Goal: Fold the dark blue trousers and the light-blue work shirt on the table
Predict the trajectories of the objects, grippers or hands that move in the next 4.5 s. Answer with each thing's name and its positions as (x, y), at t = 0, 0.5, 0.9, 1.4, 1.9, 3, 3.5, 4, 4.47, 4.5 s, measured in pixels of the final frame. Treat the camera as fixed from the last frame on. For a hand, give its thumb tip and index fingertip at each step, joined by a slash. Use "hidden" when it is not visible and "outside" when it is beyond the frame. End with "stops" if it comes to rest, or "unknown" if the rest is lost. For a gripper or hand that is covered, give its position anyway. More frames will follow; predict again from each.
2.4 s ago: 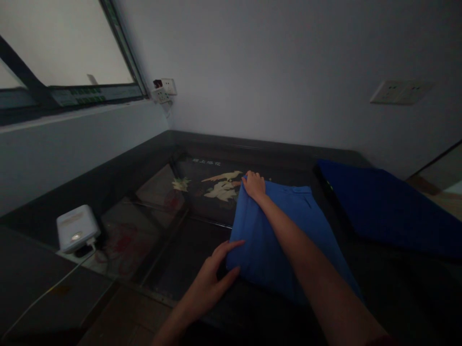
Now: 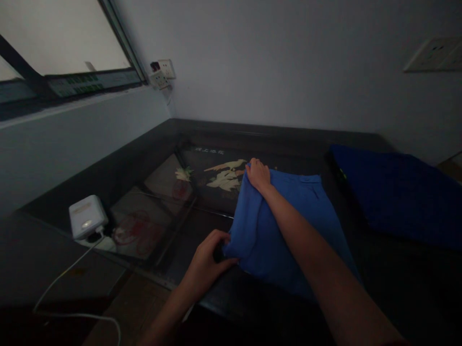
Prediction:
left hand: (235, 258)/(232, 246) (236, 256)/(233, 253) (228, 251)/(230, 255) (227, 250)/(225, 239) (223, 257)/(224, 239) (243, 244)/(255, 226) (247, 248)/(252, 223) (260, 208)/(264, 189) (265, 186)/(260, 171) (265, 186)/(260, 172)
right hand: (248, 165)/(251, 164) (248, 166)/(250, 165) (248, 166)/(250, 165) (248, 166)/(250, 165) (248, 166)/(250, 164) (248, 167)/(250, 165) (248, 167)/(250, 165) (289, 154)/(286, 145) (314, 288)/(310, 253) (315, 287)/(311, 252)

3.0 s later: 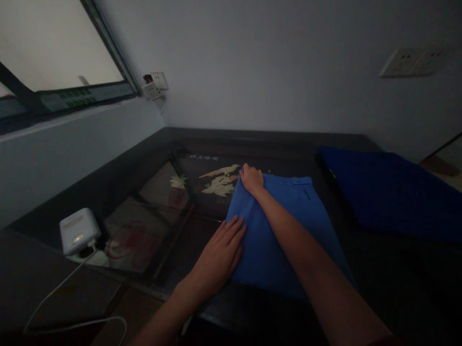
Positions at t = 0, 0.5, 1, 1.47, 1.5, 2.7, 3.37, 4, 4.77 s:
left hand: (237, 249)/(248, 231) (242, 254)/(246, 228) (253, 212)/(256, 193) (258, 190)/(253, 176) (258, 190)/(253, 176) (255, 226)/(258, 208) (254, 186)/(258, 175) (243, 173)/(246, 166) (245, 180)/(239, 180)
right hand: (241, 172)/(243, 170) (241, 172)/(243, 170) (277, 159)/(274, 150) (309, 290)/(303, 254) (309, 289)/(304, 254) (290, 195)/(298, 185) (285, 223)/(286, 207) (323, 222)/(316, 212) (330, 279)/(339, 279)

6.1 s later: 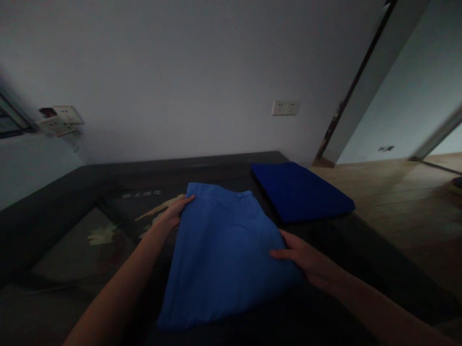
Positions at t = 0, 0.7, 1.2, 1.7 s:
folded lighter blue garment: (224, 252) (298, 175) (306, 179) (300, 189)
left hand: (199, 197)/(199, 195) (254, 147)/(253, 146) unknown
right hand: (270, 254)/(260, 230) (336, 167)/(325, 159) (343, 170)/(335, 166) (340, 189)/(337, 187)

